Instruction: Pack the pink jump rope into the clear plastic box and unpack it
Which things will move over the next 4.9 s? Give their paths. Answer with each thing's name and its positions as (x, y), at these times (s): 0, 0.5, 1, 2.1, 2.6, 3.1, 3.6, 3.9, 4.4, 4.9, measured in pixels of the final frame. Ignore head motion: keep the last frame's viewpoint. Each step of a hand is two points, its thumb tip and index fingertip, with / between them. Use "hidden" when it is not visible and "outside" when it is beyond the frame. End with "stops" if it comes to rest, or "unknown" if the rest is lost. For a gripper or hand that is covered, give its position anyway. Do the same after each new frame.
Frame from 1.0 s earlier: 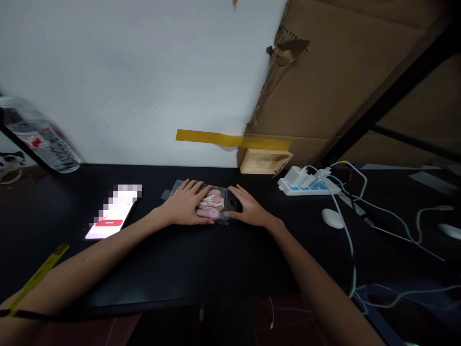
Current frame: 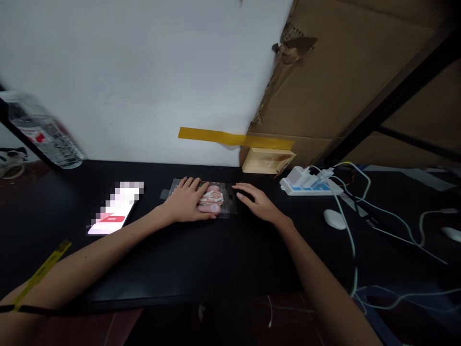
pink jump rope: (202, 199) (202, 199) (202, 199) (202, 199) (207, 201) (219, 198) stops
clear plastic box: (200, 198) (198, 198) (198, 196) (197, 197) (207, 202) (220, 200) stops
left hand: (215, 218)/(211, 185) (216, 217)/(212, 184) (215, 215)/(212, 184) (214, 214)/(209, 183) (206, 193)/(204, 188) (196, 198)/(200, 184) (200, 203)/(200, 185) (200, 202)/(201, 185) (201, 202)/(202, 187) (206, 208)/(202, 187)
right hand: (238, 195)/(231, 187) (227, 207)/(224, 191) (230, 200)/(227, 195) (214, 215)/(219, 188) (231, 200)/(230, 190) (232, 207)/(231, 189) (236, 206)/(232, 189) (236, 206)/(232, 189) (236, 204)/(232, 189) (237, 201)/(236, 182)

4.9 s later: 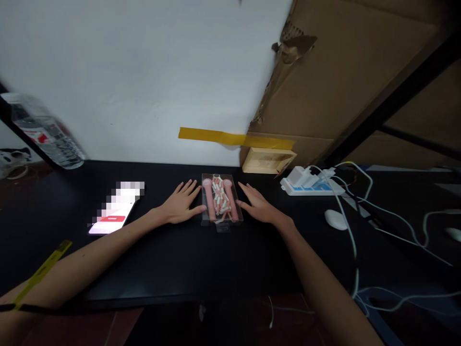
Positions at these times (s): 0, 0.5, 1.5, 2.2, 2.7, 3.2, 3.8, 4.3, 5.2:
pink jump rope: (220, 198) (216, 197) (206, 194) (207, 197) (210, 198) (220, 199) (222, 199) (229, 200) (248, 193)
clear plastic box: (221, 200) (215, 198) (203, 194) (202, 195) (200, 197) (204, 198) (203, 197) (204, 196) (191, 180)
left hand: (206, 208)/(202, 187) (197, 189)/(202, 185) (206, 199)/(203, 180) (208, 201)/(204, 181) (209, 204)/(205, 182) (208, 204)/(206, 183) (206, 204)/(204, 182) (205, 205)/(201, 180) (194, 191)/(189, 178)
right hand: (237, 201)/(236, 182) (238, 199)/(235, 180) (228, 216)/(227, 192) (238, 199)/(230, 186) (225, 202)/(222, 195) (239, 199)/(236, 197) (234, 206)/(230, 184) (243, 200)/(236, 191) (247, 203)/(243, 183)

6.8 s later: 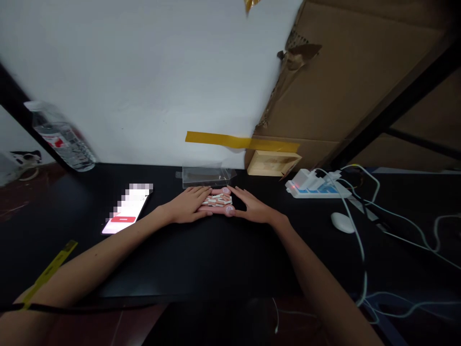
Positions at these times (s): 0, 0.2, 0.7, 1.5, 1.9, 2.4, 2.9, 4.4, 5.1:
pink jump rope: (215, 202) (215, 202) (216, 202) (218, 201) (215, 191) (206, 196) (217, 199) stops
left hand: (210, 212)/(213, 192) (210, 213)/(215, 192) (214, 214)/(217, 193) (220, 213)/(217, 190) (209, 201)/(210, 189) (213, 198)/(221, 197) (224, 202)/(230, 204) (223, 201)/(235, 203) (222, 198)/(229, 199)

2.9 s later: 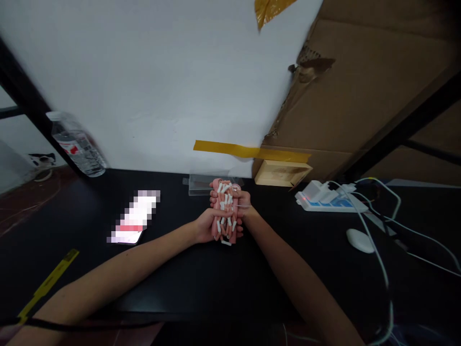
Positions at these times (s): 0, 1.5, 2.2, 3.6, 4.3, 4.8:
left hand: (232, 214)/(238, 216) (231, 213)/(244, 216) (230, 210)/(238, 211) (220, 226)/(222, 204) (227, 227)/(227, 202) (217, 206)/(220, 189)
right hand: (230, 194)/(214, 185) (230, 179)/(213, 183) (234, 181)/(216, 179) (245, 224)/(246, 194) (241, 226)/(240, 197) (232, 228)/(227, 202)

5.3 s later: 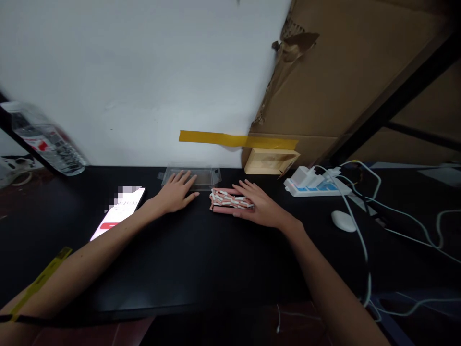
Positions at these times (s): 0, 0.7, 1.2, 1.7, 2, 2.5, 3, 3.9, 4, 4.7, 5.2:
pink jump rope: (232, 201) (236, 202) (231, 201) (227, 196) (226, 196) (216, 199) (213, 202) (203, 197) stops
clear plastic box: (191, 179) (192, 194) (203, 203) (198, 195) (198, 196) (202, 198) (204, 200) (200, 198) stops
left hand: (198, 192)/(195, 181) (200, 196)/(202, 179) (218, 219)/(211, 190) (205, 211)/(208, 183) (205, 211)/(209, 185) (209, 213)/(210, 186) (212, 217)/(213, 188) (211, 213)/(211, 186) (212, 213)/(212, 186) (210, 208)/(210, 183) (211, 212)/(211, 185)
right hand: (234, 214)/(232, 185) (240, 218)/(236, 187) (236, 207)/(235, 182) (248, 204)/(246, 182) (246, 206)/(243, 184) (233, 207)/(229, 187) (229, 214)/(225, 190) (236, 198)/(232, 186) (231, 206)/(226, 193) (232, 199)/(226, 192) (220, 217)/(222, 191)

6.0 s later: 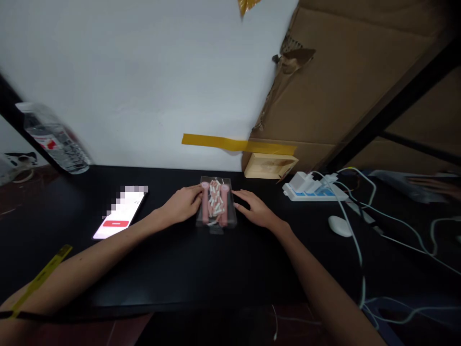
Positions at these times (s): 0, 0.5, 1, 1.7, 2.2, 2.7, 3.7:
pink jump rope: (215, 202) (219, 202) (219, 202) (219, 202) (219, 202) (211, 201) (205, 200)
clear plastic box: (215, 203) (220, 203) (220, 203) (220, 203) (220, 203) (211, 202) (202, 200)
left hand: (203, 194)/(210, 189) (200, 204)/(202, 188) (201, 209)/(204, 192) (202, 209)/(204, 192) (201, 201)/(203, 192) (194, 190)/(200, 185) (210, 212)/(206, 188)
right hand: (235, 204)/(231, 192) (236, 212)/(232, 193) (237, 212)/(233, 191) (238, 212)/(233, 190) (234, 215)/(234, 188) (235, 204)/(235, 190) (226, 228)/(225, 198)

